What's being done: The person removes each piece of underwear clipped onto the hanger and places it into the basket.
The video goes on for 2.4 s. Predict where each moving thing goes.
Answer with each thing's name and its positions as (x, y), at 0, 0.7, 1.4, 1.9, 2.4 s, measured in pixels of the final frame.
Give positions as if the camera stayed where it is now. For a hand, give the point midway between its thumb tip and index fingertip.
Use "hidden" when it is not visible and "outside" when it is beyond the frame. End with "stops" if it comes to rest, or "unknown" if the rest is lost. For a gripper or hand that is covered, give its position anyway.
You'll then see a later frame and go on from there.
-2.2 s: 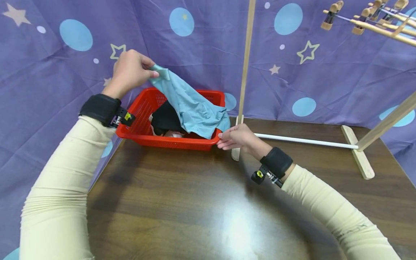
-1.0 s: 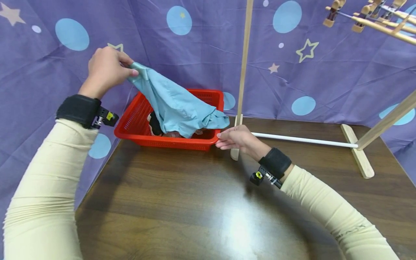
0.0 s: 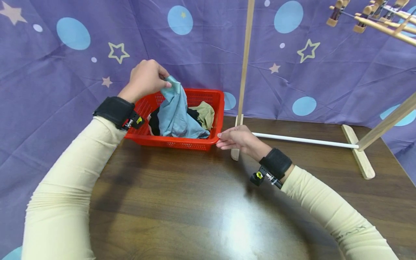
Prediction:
light blue underwear: (177, 116) (194, 120) (202, 126) (200, 127) hidden
left hand: (167, 81) (199, 100) (194, 114) (190, 117) unknown

